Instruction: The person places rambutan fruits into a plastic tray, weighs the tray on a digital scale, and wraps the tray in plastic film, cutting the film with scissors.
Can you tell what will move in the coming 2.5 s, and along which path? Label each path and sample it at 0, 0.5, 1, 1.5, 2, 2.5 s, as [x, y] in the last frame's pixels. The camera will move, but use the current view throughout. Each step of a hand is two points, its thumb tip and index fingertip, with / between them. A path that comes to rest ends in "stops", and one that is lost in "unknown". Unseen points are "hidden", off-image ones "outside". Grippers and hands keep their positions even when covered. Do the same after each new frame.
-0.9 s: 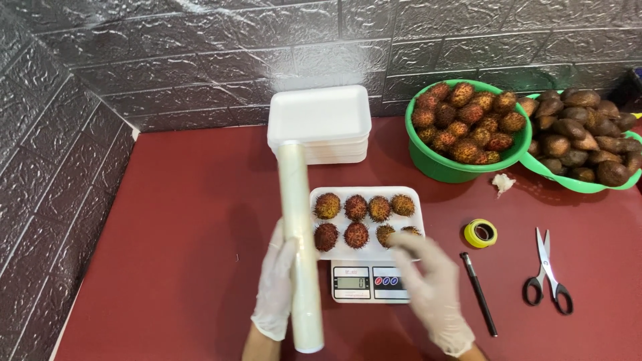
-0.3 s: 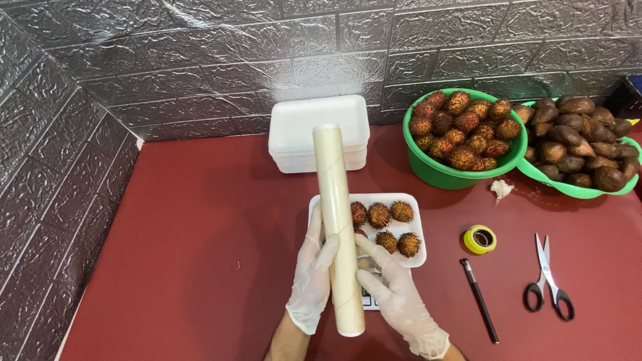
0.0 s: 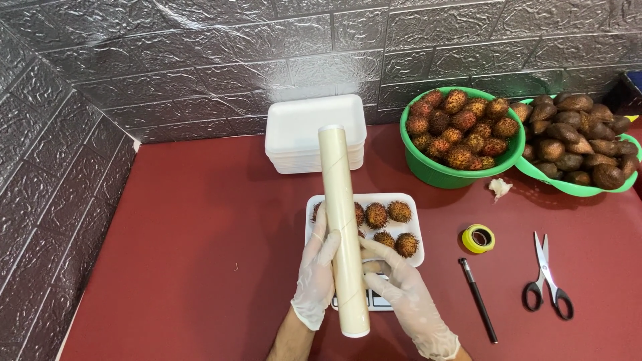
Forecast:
roll of plastic film: [343, 231] [343, 227] [345, 226] [353, 229] [352, 231] [357, 236]
left hand: [337, 231]/[326, 199] [335, 221]/[327, 192] [335, 225]/[324, 195] [353, 237]/[356, 218] [341, 231]/[330, 203] [347, 234]/[335, 204]
right hand: [363, 274]/[357, 241] [360, 308]/[360, 249] [375, 293]/[360, 252] [362, 292]/[362, 250] [353, 311]/[362, 250] [359, 289]/[372, 247]

